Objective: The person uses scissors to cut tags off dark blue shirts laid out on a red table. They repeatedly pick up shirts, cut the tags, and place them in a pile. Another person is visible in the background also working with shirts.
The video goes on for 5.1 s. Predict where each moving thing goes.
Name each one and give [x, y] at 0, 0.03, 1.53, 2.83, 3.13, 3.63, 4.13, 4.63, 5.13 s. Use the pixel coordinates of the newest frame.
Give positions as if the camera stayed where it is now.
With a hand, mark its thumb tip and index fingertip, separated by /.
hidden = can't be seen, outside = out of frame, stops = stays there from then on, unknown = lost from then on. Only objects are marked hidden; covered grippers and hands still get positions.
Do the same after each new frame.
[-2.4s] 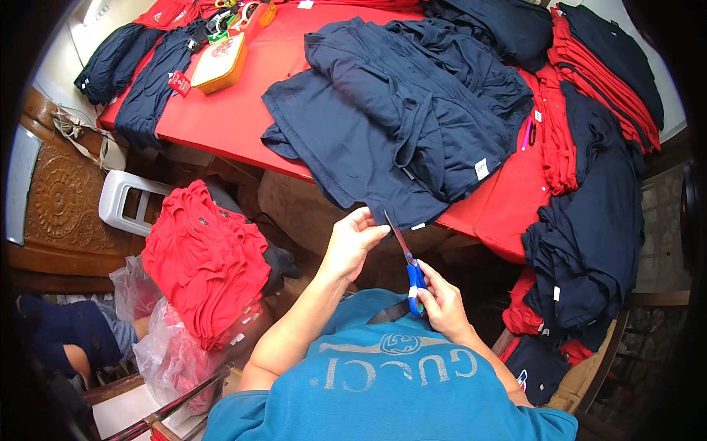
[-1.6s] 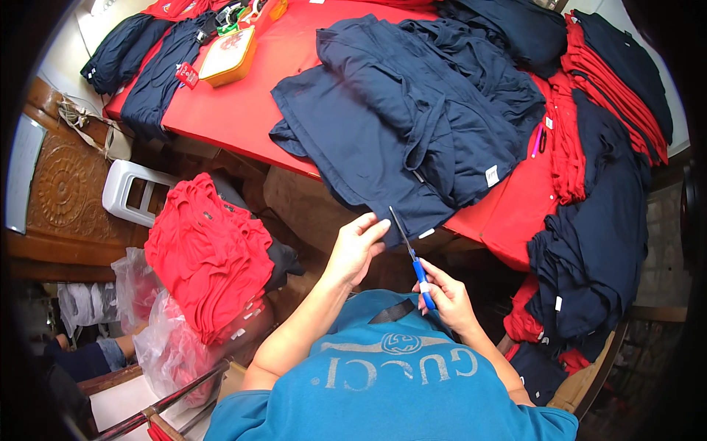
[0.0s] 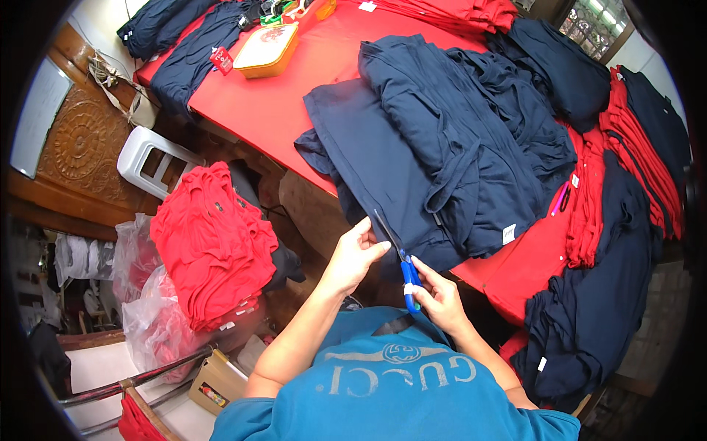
blue-handled scissors: [403, 262] [402, 261] [382, 234] [378, 214] [372, 211] [367, 199] [365, 187] [359, 170] [356, 160]
navy T-shirt: [376, 171] [374, 172] [369, 160] [366, 155] [367, 152] [366, 148] [366, 150] [370, 145] [369, 139]
left hand: [388, 244]/[388, 217] [390, 243]/[389, 216] [362, 207]/[364, 187] [358, 196]/[362, 177] [349, 180]/[353, 165] [345, 170]/[349, 155] [348, 173]/[351, 153] [342, 155]/[346, 136] [336, 142]/[340, 128]
right hand: [413, 290]/[412, 261] [413, 287]/[412, 259] [389, 259]/[395, 229] [385, 238]/[389, 215] [377, 233]/[384, 206] [373, 220]/[376, 196] [372, 207]/[374, 189] [364, 191]/[369, 174] [360, 180]/[366, 163]

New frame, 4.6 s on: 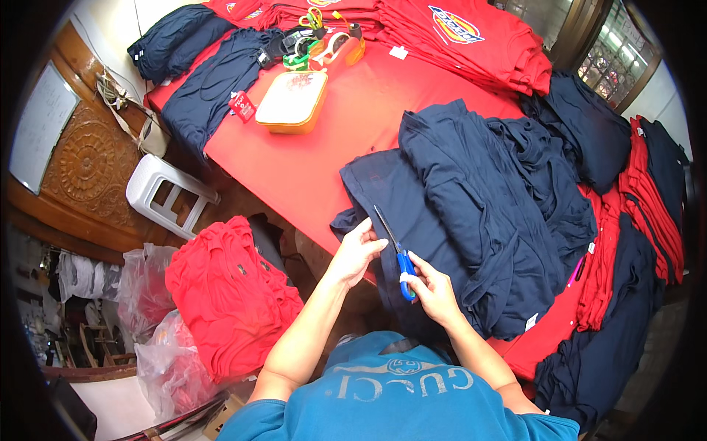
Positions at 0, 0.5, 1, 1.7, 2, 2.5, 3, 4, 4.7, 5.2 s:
blue-handled scissors: [401, 255] [398, 243] [397, 234] [398, 228] [393, 220] [393, 215] [395, 207] [405, 211] [446, 209] [392, 311]
navy T-shirt: [414, 232] [413, 225] [414, 223] [417, 222] [417, 220] [417, 218] [403, 243] [402, 247] [398, 237] [420, 242]
left hand: [386, 241]/[389, 218] [380, 227]/[383, 208] [380, 218]/[382, 198] [372, 205]/[373, 190] [375, 204]/[377, 187] [370, 193]/[371, 176] [374, 199]/[372, 177] [374, 182]/[374, 175] [342, 169]/[325, 159] [346, 253]/[346, 251]
right hand: [406, 279]/[410, 256] [403, 267]/[407, 245] [401, 257]/[406, 234] [403, 248]/[407, 227] [396, 241]/[403, 218] [398, 237]/[405, 210] [402, 228]/[403, 209] [414, 230]/[416, 206] [446, 238]/[448, 211] [398, 331]/[401, 304]

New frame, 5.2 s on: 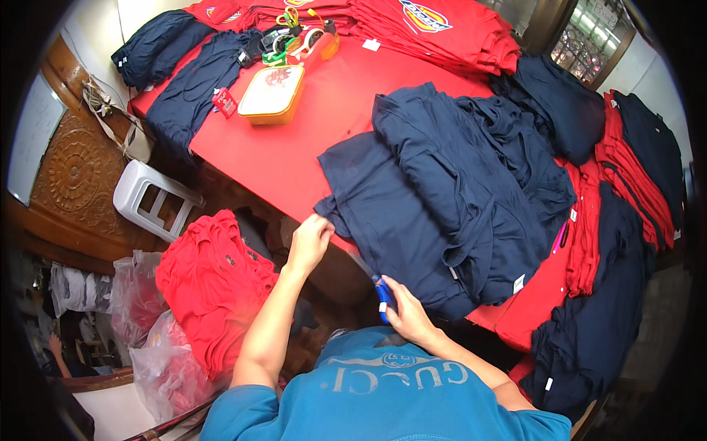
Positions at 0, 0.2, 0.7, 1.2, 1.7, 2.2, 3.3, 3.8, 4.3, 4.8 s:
blue-handled scissors: [378, 284] [388, 300] [409, 335] [556, 258] [588, 227] [518, 192] [510, 230] [463, 299] [452, 158] [533, 151]
navy T-shirt: [389, 220] [389, 220] [389, 220] [389, 220] [389, 220] [389, 220] [406, 228] [394, 239] [403, 244] [417, 225]
pile of navy T-shirts: [475, 179] [475, 179] [475, 179] [482, 179] [520, 174] [500, 154] [489, 197] [489, 197] [492, 175] [501, 157]
left hand: [330, 233]/[329, 231] [362, 301]/[358, 287] [408, 343]/[416, 337] [366, 138]/[363, 157] [510, 89]/[479, 54] [501, 152]/[488, 114] [398, 322]/[395, 316] [387, 331]/[380, 335] [403, 331]/[403, 329] [397, 321]/[404, 314]
right hand: [386, 305]/[386, 276] [394, 318]/[394, 292] [427, 349]/[424, 317] [549, 262]/[564, 247] [580, 233]/[593, 223] [517, 218]/[533, 193] [500, 251]/[514, 224] [460, 326]/[474, 296] [453, 180]/[465, 153] [521, 160]/[539, 149]

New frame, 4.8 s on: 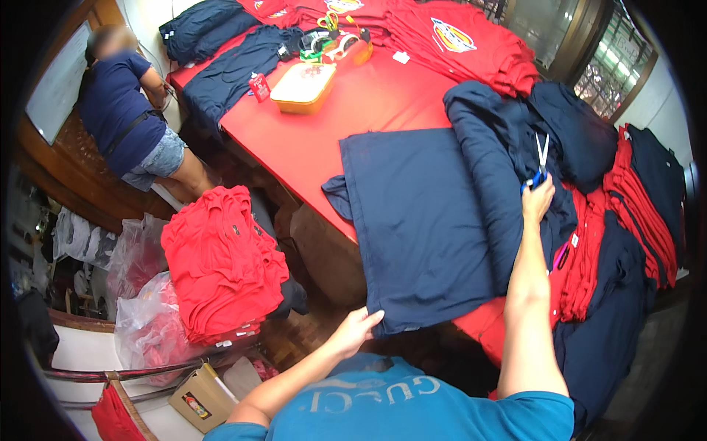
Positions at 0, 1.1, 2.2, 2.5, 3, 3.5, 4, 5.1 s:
blue-handled scissors: [541, 172] [417, 347] [409, 341] [411, 341] [408, 328] [403, 315] [398, 300] [396, 235]
navy T-shirt: [420, 226] [388, 248] [388, 255] [386, 255] [385, 250] [385, 244] [384, 238] [378, 216]
pile of navy T-shirts: [510, 176] [467, 198] stops
left hand: [383, 308]/[392, 305] [399, 315]/[405, 303] [397, 325]/[402, 308] [391, 311]/[397, 299] [386, 298]/[391, 283] [385, 287]/[390, 271] [381, 279]/[387, 261] [375, 253]/[378, 254]
right hand: [529, 180]/[547, 171] [415, 371]/[429, 342] [408, 367]/[419, 340] [410, 367]/[419, 343] [408, 354]/[416, 329] [405, 341]/[411, 320] [398, 328]/[406, 308] [389, 264]/[404, 241]

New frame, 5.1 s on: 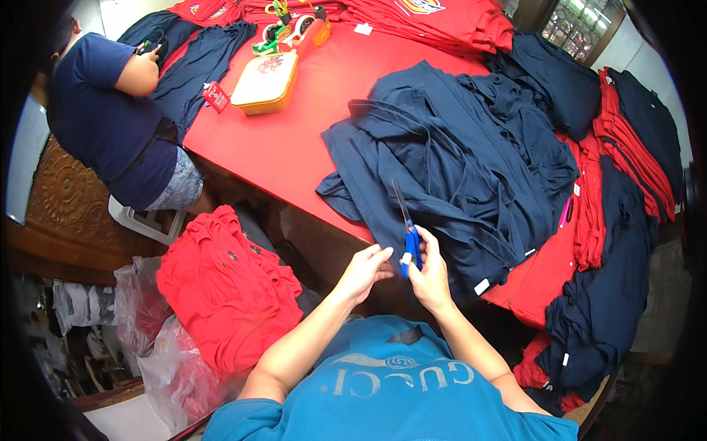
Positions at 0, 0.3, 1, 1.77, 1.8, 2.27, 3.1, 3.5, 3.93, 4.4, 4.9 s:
blue-handled scissors: [410, 229] [417, 242] [547, 277] [541, 284] stops
navy T-shirt: [381, 209] [382, 209] [382, 214] [393, 212] [394, 208] [424, 205] [524, 177] [505, 153] [503, 149] hidden hidden
pile of navy T-shirts: [470, 165] [470, 165] [470, 165] [470, 165] [470, 165] [493, 170] [509, 147] [503, 137] [502, 134] [498, 151] [505, 148]
navy T-shirt: hidden hidden hidden hidden hidden hidden hidden hidden [478, 189] [405, 171] [444, 173]
left hand: [389, 251]/[392, 251] [350, 147]/[358, 146] [340, 151]/[331, 125] [348, 124]/[341, 111] [350, 121]/[345, 106] [411, 117]/[430, 96] [493, 99]/[482, 83] [488, 84]/[473, 63] [481, 173]/[470, 159] [333, 156]/[331, 149] [412, 173]/[404, 163]
right hand: [407, 259]/[416, 230] [416, 271]/[423, 242] [542, 289]/[551, 281] [421, 302]/[418, 303] [421, 301]/[415, 303] [431, 282]/[430, 261] [600, 182]/[599, 181] [530, 153]/[523, 147] [525, 138]/[528, 148] [512, 179]/[517, 160] [542, 160]/[552, 154]

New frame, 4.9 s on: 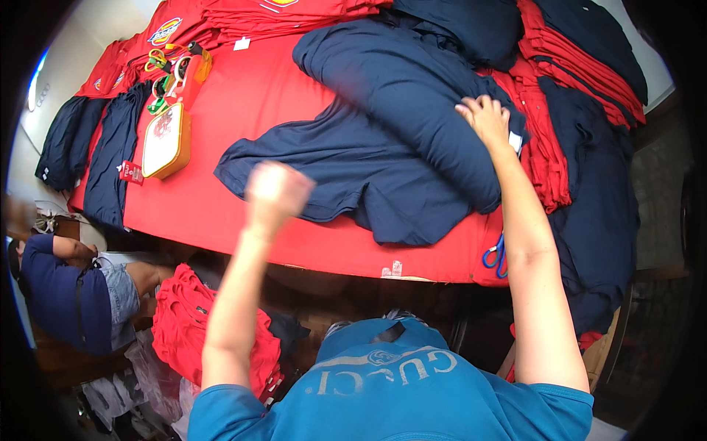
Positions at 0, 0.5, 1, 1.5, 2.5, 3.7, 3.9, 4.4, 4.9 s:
blue-handled scissors: [498, 250] [498, 250] [498, 250] [498, 250] [501, 251] [419, 333] [422, 331] [423, 332] [415, 323]
pile of navy T-shirts: [414, 110] [397, 122] [397, 122] [389, 130] [395, 159] stops
navy T-shirt: [342, 171] [340, 208] [336, 208] [342, 227] [346, 243] [342, 248] stops
left hand: [309, 184]/[296, 178] [374, 318]/[382, 301] [360, 291]/[352, 290] [361, 308]/[359, 302] [368, 306]/[365, 287] [384, 317]/[381, 301] [383, 316]/[381, 301] [374, 314]/[377, 302] [377, 315]/[374, 296]
right hand: [461, 107]/[471, 96] [505, 227]/[509, 218] [501, 241]/[510, 224] [467, 204]/[467, 199] [496, 261]/[509, 245] [435, 347]/[432, 322] [438, 346]/[432, 323] [440, 345]/[427, 326] [432, 341]/[421, 319]

